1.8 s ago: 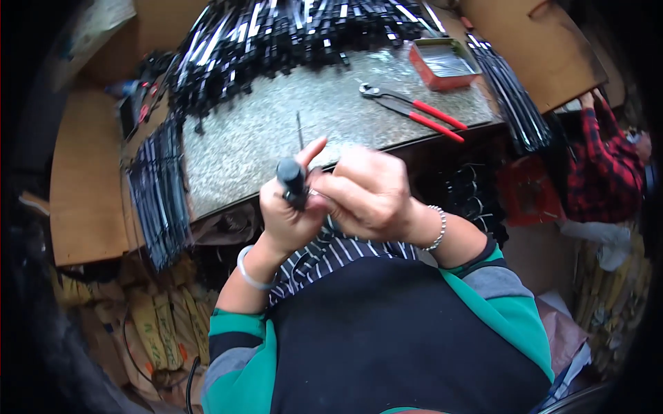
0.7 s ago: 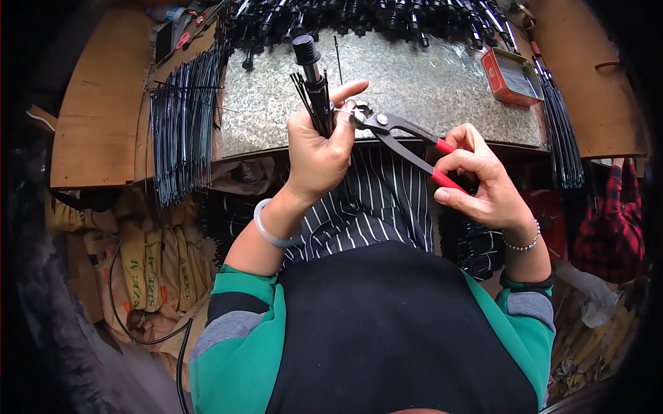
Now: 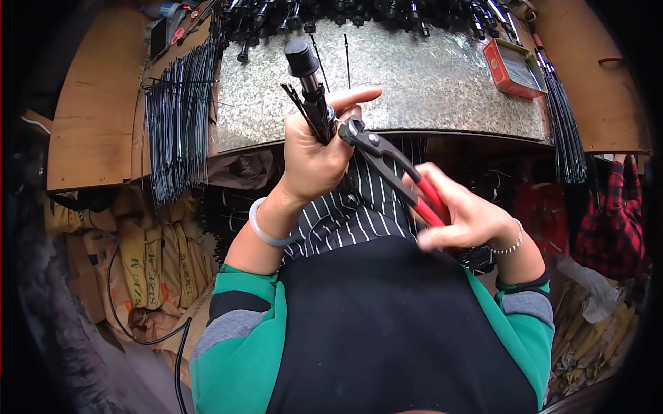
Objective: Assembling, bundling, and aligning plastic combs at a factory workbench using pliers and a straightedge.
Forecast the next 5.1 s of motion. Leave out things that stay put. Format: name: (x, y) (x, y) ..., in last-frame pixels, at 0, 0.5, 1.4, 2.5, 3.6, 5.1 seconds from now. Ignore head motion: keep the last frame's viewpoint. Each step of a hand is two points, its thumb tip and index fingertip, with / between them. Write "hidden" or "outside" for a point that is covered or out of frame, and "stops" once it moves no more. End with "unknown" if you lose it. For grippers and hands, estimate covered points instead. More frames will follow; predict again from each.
black folded umbrella frame: (316, 106) (327, 106) (350, 104) hidden hidden hidden
red-handled pliers: (394, 171) (402, 160) (415, 144) (463, 93) stops
single black hinged umbrella rib: hidden hidden hidden hidden (323, 62) (484, 36)
left hand: (360, 117)/(370, 91) (372, 126)/(380, 103) (364, 122)/(378, 95) (321, 112)/(312, 88) (287, 139)/(273, 116) (102, 92)/(97, 97)
right hand: (423, 230)/(417, 185) (434, 223)/(423, 195) (441, 166)/(447, 159) (547, 137)/(554, 121) (360, 83)/(341, 80) (510, 143)/(482, 132)

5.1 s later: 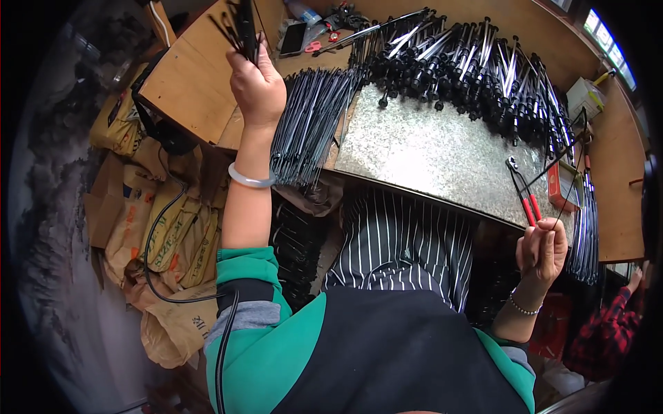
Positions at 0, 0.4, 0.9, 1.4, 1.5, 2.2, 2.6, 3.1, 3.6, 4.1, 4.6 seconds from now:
bundle of black umbrella ribs: (245, 33) (385, 65) (510, 144) (451, 129) (432, 152) (439, 166) (441, 174) (435, 177) (434, 160) stops
single black hinged umbrella rib: (559, 166) (560, 166) (497, 180) (492, 161) (519, 162) (575, 219) (551, 205) (539, 204) stops
left hand: (270, 50)/(259, 51) (403, 89)/(402, 93) (519, 165)/(526, 164) (462, 148)/(460, 153) (448, 145)/(443, 154) (385, 173)/(381, 184) (405, 217)/(418, 241) (390, 229)/(403, 243) (422, 212)/(434, 224) (428, 223)/(437, 233) (370, 254)/(397, 236)
right hand: (555, 234)/(541, 224) (559, 245)/(546, 230) (512, 180)/(506, 162) (522, 200)/(508, 185) (536, 209)/(522, 193) (552, 260)/(543, 236) (527, 242)/(516, 224) (523, 240)/(512, 224) (521, 244)/(509, 228) stops

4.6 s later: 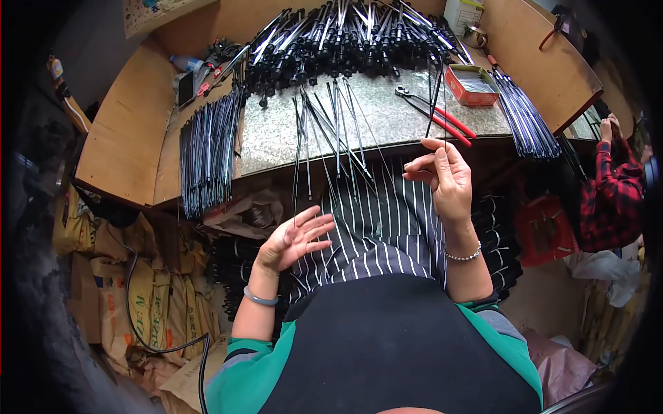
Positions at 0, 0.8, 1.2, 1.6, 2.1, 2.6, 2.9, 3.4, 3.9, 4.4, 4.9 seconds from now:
bundle of black umbrella ribs: (334, 135) (334, 135) (324, 128) (316, 143) (350, 89) (333, 87) (320, 90) (317, 85) (319, 88) (343, 85) (376, 84)
left hand: (297, 233)/(325, 210) (313, 187)/(317, 198) (282, 162)/(293, 179) (353, 192)/(358, 201) (337, 103)/(309, 74) (324, 23)/outside (325, 19)/outside (315, 12)/outside (334, 17)/outside (360, 32)/outside (389, 32)/outside
right hand: (440, 147)/(422, 142) (382, 161)/(372, 158) (377, 157)/(367, 157) (364, 137)/(348, 136) (389, 107)/(367, 104) (395, 108)/(381, 105) (394, 107)/(372, 117) (396, 104)/(373, 112) (406, 93)/(389, 106) (405, 98)/(394, 106) (407, 101)/(382, 103)

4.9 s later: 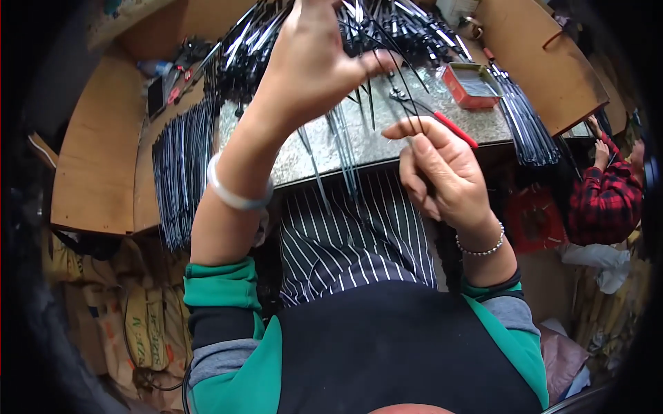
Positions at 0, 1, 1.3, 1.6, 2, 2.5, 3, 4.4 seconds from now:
bundle of black umbrella ribs: (368, 88) (350, 134) (396, 81) (430, 58) (387, 86) (377, 68) (392, 78) (383, 85)
left hand: (403, 45)/outside (383, 239)/(384, 257) (398, 233)/(394, 238) (361, 199)/(379, 216) (399, 231)/(399, 251) (406, 233)/(404, 231) (356, 57)/(341, 20) (403, 66)/outside
right hand: (419, 134)/(388, 132) (427, 117)/(404, 100) (429, 106)/(401, 95) (450, 94)/(424, 86) (420, 113)/(399, 105) (404, 120)/(379, 119) (422, 128)/(406, 133) (435, 142)/(399, 130)

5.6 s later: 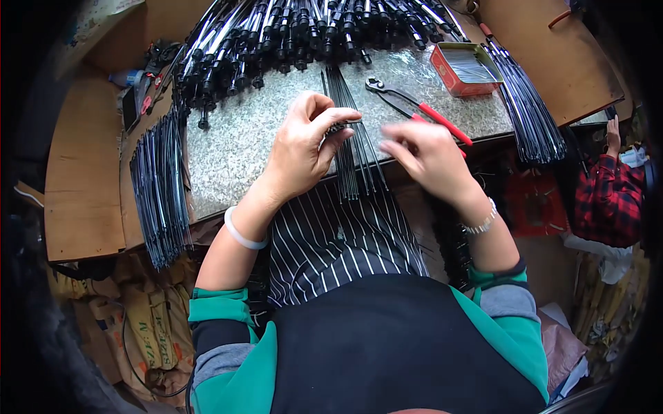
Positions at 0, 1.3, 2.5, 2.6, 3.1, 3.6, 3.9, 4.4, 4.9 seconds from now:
bundle of black umbrella ribs: (347, 135) (346, 132) (350, 132) (350, 134) (351, 136) (353, 141) (360, 167) (343, 216) (319, 238)
thin silver wire: hidden hidden (378, 129) (373, 131) (362, 138) (352, 190) (389, 215) (341, 300) (278, 328)
left hand: (347, 131)/(354, 115) (349, 143)/(389, 130) (356, 141)/(391, 134) (357, 142)/(391, 135) (365, 149)/(385, 142) (366, 177)/(368, 136) (349, 254)/(380, 154) (366, 252)/(369, 213) (332, 297)/(343, 246)
right hand: (384, 153)/(383, 139) (464, 63)/(464, 58) (398, 134)/(386, 121) (399, 135)/(386, 124) (378, 151)/(361, 124) (373, 186)/(375, 172) (472, 66)/(473, 59) (456, 78)/(457, 72) (395, 167)/(386, 156)

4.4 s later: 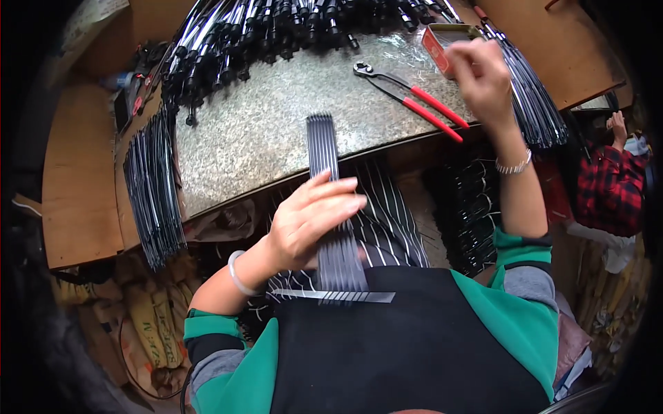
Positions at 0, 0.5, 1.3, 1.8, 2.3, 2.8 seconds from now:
bundle of black umbrella ribs: (331, 207) (309, 231) (301, 232) (304, 240) (383, 128) (383, 157)
thin silver wire: (331, 296) (269, 325) (255, 320) (254, 324) (353, 82) (365, 124)
left hand: (358, 244)/(359, 204) (325, 292)/(333, 239) (311, 292)/(323, 239) (313, 301)/(328, 246) (341, 126)/(337, 85) (182, 30)/(183, 41)
right hand: (449, 60)/(450, 52) (389, 154)/(378, 143) (380, 157)/(366, 146) (375, 164)/(356, 142) (352, 184)/(338, 169) (364, 186)/(348, 174)

